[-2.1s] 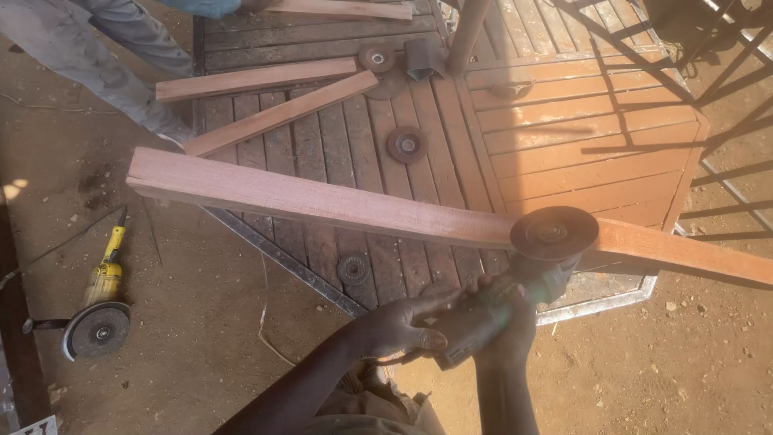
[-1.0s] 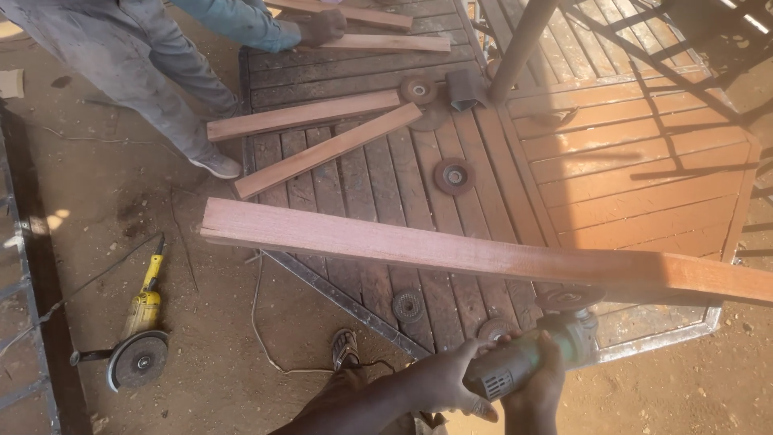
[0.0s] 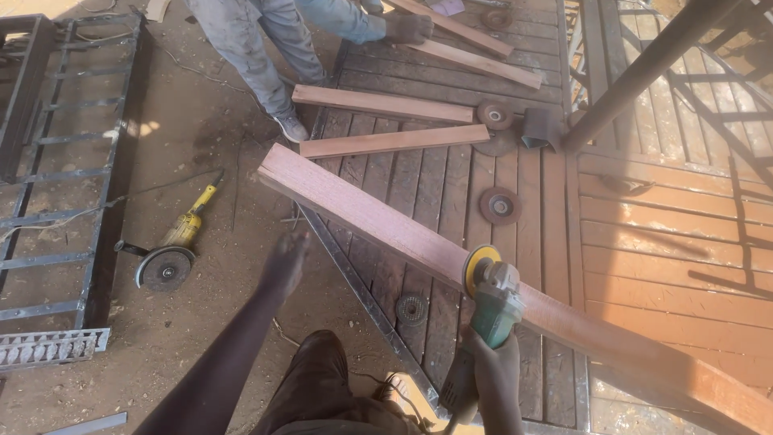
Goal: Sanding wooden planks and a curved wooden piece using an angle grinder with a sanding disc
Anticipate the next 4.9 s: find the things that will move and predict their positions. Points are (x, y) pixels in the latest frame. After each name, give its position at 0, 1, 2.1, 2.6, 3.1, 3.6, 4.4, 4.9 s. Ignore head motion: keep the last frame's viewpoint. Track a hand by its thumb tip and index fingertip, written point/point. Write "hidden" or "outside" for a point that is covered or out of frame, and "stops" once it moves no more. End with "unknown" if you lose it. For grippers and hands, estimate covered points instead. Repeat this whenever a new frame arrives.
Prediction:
green angle grinder with yellow sanding disc: (492, 314) (299, 178) (373, 249) (412, 284) (381, 264) (455, 295) (556, 347) (527, 314)
long curved wooden plank: (513, 296) (489, 290) (507, 298) (506, 298) (513, 307) (512, 306) (497, 299) (484, 296)
left hand: (306, 234)/(308, 246) (263, 143)/(292, 168) (296, 151)/(299, 166) (301, 143)/(298, 163) (329, 164)/(317, 160) (360, 174)/(337, 178) (373, 181)/(355, 174) (372, 181)/(353, 172)
right hand: (462, 331)/(476, 333) (270, 201)/(302, 205) (316, 255)/(344, 268) (376, 295)/(416, 306) (356, 290)/(388, 290) (424, 308)/(445, 327) (521, 351)/(547, 374) (503, 329)/(529, 337)

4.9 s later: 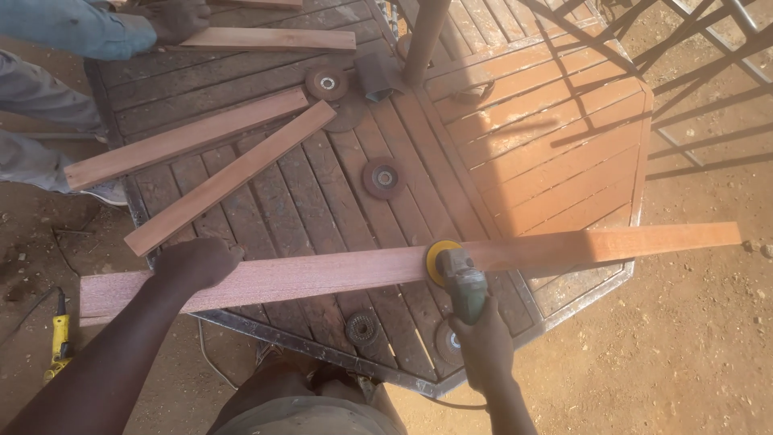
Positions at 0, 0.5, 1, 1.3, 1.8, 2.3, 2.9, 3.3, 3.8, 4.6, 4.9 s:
green angle grinder with yellow sanding disc: (464, 288) (403, 291) (559, 267) (507, 264) (537, 279) (464, 295) (569, 290) (435, 299) (563, 299) (570, 283) (449, 289)
long curved wooden plank: (417, 265) (423, 264) (413, 262) (416, 263) (414, 262) (414, 265) (413, 261) (398, 268) (399, 263) (397, 265) (394, 268)
left hand: (243, 247)/(216, 244) (245, 247)/(216, 246) (243, 246)/(219, 253) (244, 246)/(223, 256) (273, 253)/(253, 263) (271, 250)/(259, 255) (269, 244)/(258, 255) (322, 309)/(314, 245) (330, 298)/(330, 259) (324, 300)/(321, 258) (323, 298)/(321, 259)
right hand: (453, 318)/(475, 304) (402, 329)/(426, 308) (542, 295)/(568, 298) (491, 289)/(511, 293) (523, 308)/(547, 310) (454, 329)/(477, 315) (545, 310)/(572, 321) (428, 333)/(452, 312) (537, 319)/(564, 327) (545, 304)/(573, 312) (444, 326)/(467, 305)

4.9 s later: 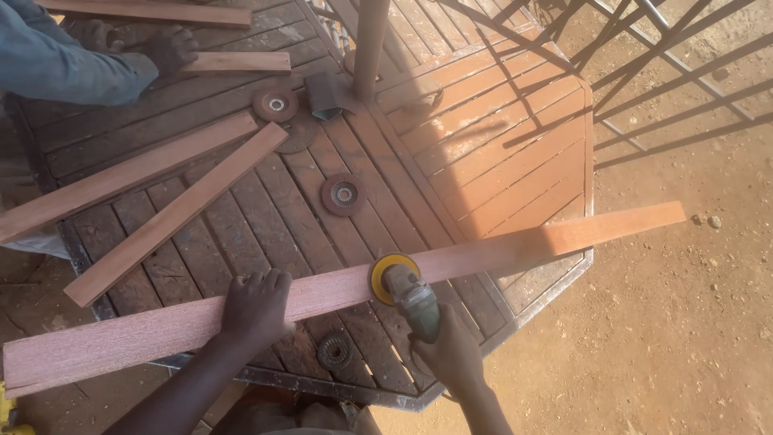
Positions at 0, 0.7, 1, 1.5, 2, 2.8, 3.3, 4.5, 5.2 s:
green angle grinder with yellow sanding disc: (413, 301) (536, 276) (410, 310) (491, 290) (214, 344) (179, 379) (212, 371) (542, 271) (473, 312)
long curved wooden plank: (359, 285) (360, 284) (357, 283) (367, 283) (380, 285) (358, 291) (346, 295) (380, 275) (327, 305)
left hand: (289, 326)/(282, 286) (292, 329)/(282, 283) (289, 327)/(279, 285) (301, 314)/(280, 280) outside/(77, 325) outside/(53, 320) outside/(43, 323) (352, 302)/(354, 266) (231, 343)/(239, 306)
right hand: (411, 339)/(433, 314) (515, 303)/(541, 306) (407, 348)/(430, 318) (474, 315)/(497, 320) (204, 396)/(240, 370) outside/(196, 425) (185, 426)/(234, 396) (530, 303)/(554, 293) (475, 355)/(489, 340)

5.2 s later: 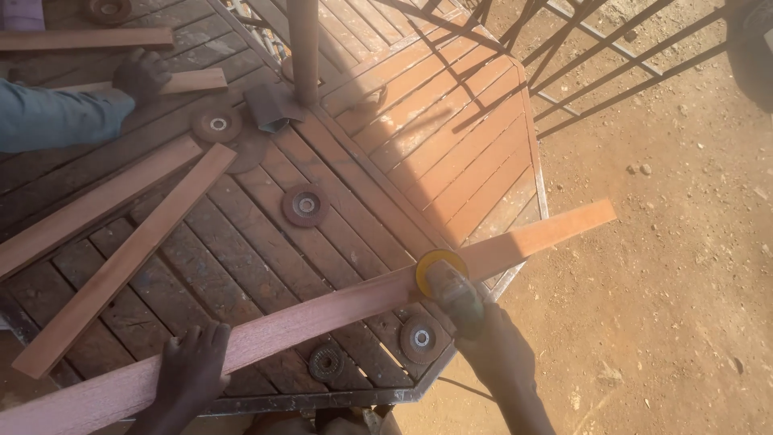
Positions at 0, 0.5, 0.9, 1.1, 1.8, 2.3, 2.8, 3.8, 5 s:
green angle grinder with yellow sanding disc: (457, 297) (411, 309) (481, 283) (518, 286) (451, 315) (490, 309) (457, 321) (422, 320) (433, 303)
long curved wooden plank: (314, 318) (304, 320) (310, 317) (314, 316) (317, 314) (313, 312) (309, 315) (287, 325) (286, 326)
left hand: (221, 377)/(223, 338) (235, 375)/(231, 330) (243, 368)/(241, 324) (241, 370)/(239, 325) (235, 355)/(236, 331) (240, 360)/(235, 324) (242, 358)/(237, 326) (250, 374)/(238, 324) (203, 391)/(192, 336)
right hand: (465, 337)/(475, 320) (419, 352)/(437, 327) (474, 318)/(494, 315) (501, 310)/(524, 316) (457, 357)/(461, 330) (473, 344)/(493, 345) (449, 361)/(471, 353) (406, 360)/(435, 353) (416, 338)/(457, 305)

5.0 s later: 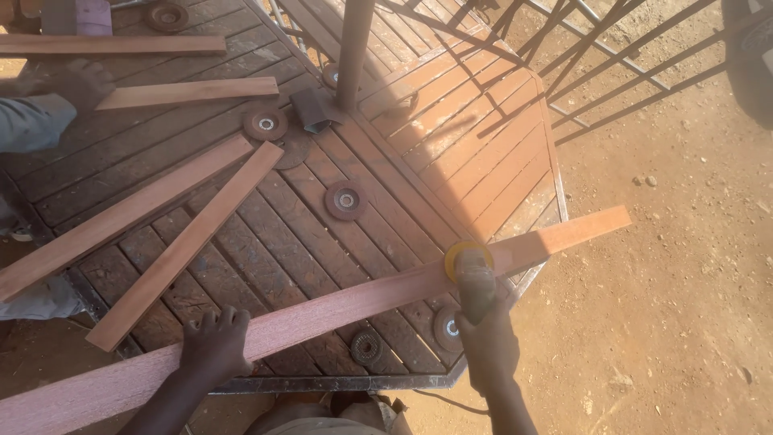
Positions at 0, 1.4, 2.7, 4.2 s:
green angle grinder with yellow sanding disc: (476, 285) (615, 263) (528, 305) (599, 265)
long curved wooden plank: (326, 313) (404, 288) (374, 300) (390, 296)
left hand: (252, 371)/(241, 319) (448, 288)/(448, 262) (371, 317)/(369, 289) (394, 320)/(381, 283)
right hand: (462, 315)/(496, 287) (608, 283)/(616, 282) (539, 341)/(547, 326) (595, 285)/(606, 281)

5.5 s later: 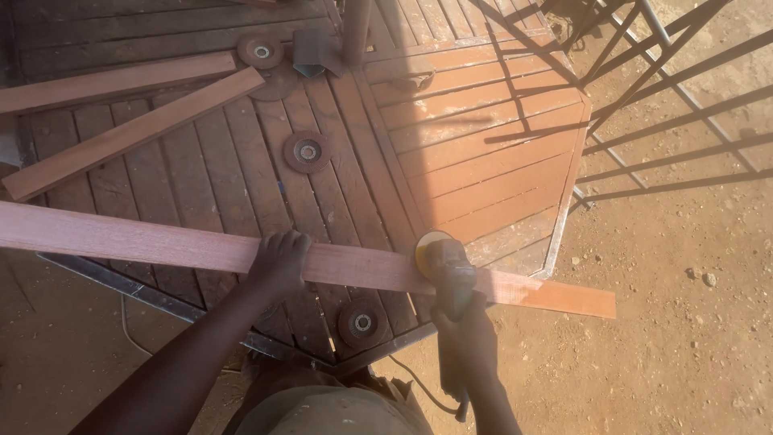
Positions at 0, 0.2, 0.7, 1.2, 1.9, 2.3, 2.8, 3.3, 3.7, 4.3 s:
green angle grinder with yellow sanding disc: (453, 283) (401, 275) (367, 280) (359, 292) (236, 292) (312, 306) (267, 296) (205, 277) (321, 288) (326, 297)
long curved wooden plank: (302, 261) (285, 259) (249, 256) (240, 255) (215, 252) (218, 253) (223, 252) (220, 255) (229, 257) (246, 259)
left hand: (295, 276)/(307, 245) (284, 276)/(294, 240) (278, 281)/(288, 242) (246, 289)/(263, 239) (187, 226)/(179, 227) (185, 225)/(182, 217) (141, 199)/(128, 215) (102, 205)/(95, 216) (103, 210)/(105, 213) (108, 215)/(110, 209)
right hand: (438, 313)/(458, 309) (399, 317)/(418, 304) (345, 316)/(377, 306) (322, 323)/(365, 324) (215, 353)/(253, 313) (289, 349)/(333, 325) (247, 339)/(286, 311) (203, 319)/(227, 292) (295, 327)/(343, 301) (311, 342)/(344, 319)

